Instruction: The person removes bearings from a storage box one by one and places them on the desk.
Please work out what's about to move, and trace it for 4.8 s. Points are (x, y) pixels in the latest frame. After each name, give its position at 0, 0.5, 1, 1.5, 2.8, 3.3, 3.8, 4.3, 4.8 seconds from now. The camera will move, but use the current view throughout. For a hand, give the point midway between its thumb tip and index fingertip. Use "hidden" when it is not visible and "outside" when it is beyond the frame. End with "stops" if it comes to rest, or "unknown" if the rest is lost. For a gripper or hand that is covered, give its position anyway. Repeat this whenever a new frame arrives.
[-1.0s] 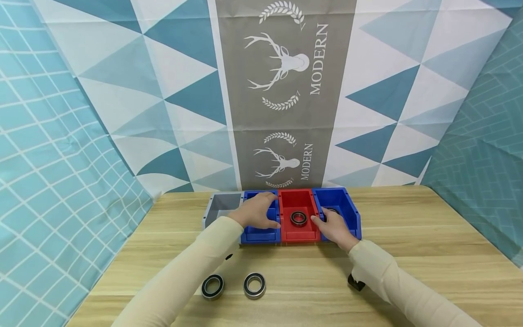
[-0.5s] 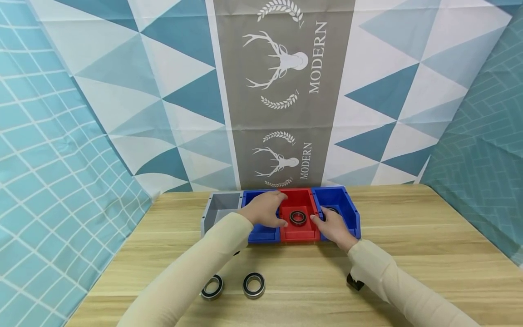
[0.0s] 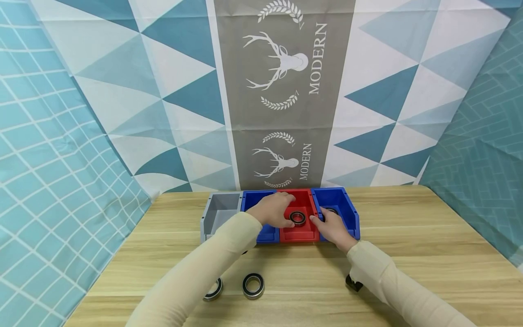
left hand: (290, 213) (295, 214) (296, 215) (298, 214) (299, 221) stops

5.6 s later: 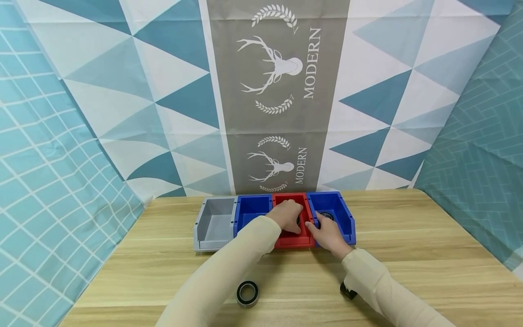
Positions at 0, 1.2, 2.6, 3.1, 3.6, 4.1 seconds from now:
black and silver ball bearing: (297, 221) (297, 222) (297, 233) (298, 238) (299, 246) (299, 253)
left hand: (295, 227) (296, 230) (298, 239) (301, 243) (299, 254) (300, 263)

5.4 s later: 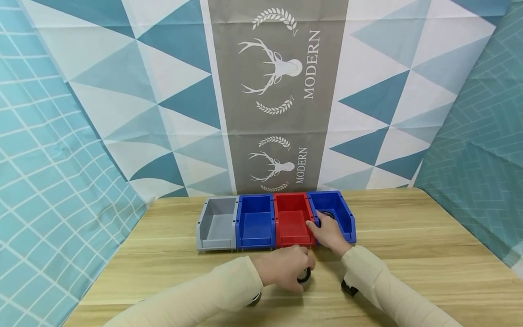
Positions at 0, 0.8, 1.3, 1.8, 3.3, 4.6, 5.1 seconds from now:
black and silver ball bearing: (303, 274) (304, 289) (303, 293) (302, 296) (297, 293) stops
left hand: (303, 287) (303, 301) (302, 305) (301, 306) (303, 255) (311, 216) (314, 221)
right hand: (308, 217) (308, 217) (308, 217) (309, 217) (307, 220) (316, 221) (319, 216)

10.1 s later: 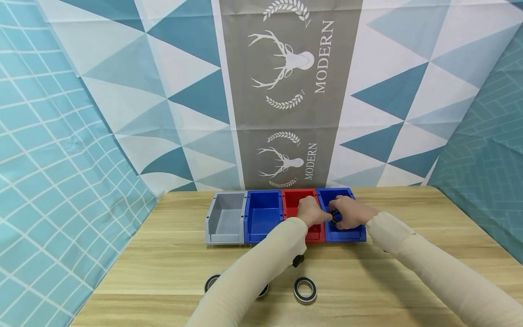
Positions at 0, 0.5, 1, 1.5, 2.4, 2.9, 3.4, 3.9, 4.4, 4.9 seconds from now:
black and silver ball bearing: (337, 215) (339, 216) (341, 219) (342, 221) (343, 224) (345, 228) (346, 232) (346, 236) (347, 242) (348, 248)
right hand: (330, 221) (332, 221) (334, 223) (334, 226) (335, 228) (336, 232) (336, 238) (337, 242) (338, 248) (339, 255)

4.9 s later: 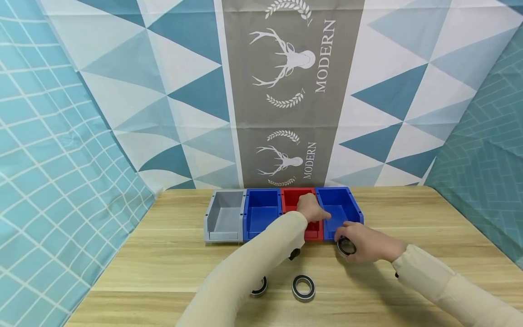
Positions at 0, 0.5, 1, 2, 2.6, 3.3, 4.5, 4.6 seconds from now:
black and silver ball bearing: (346, 246) (348, 253) (351, 259) (352, 269) (350, 273) (351, 276) (349, 283) (349, 284)
right hand: (338, 253) (340, 261) (342, 267) (343, 276) (343, 280) (343, 284) (342, 293) (341, 294)

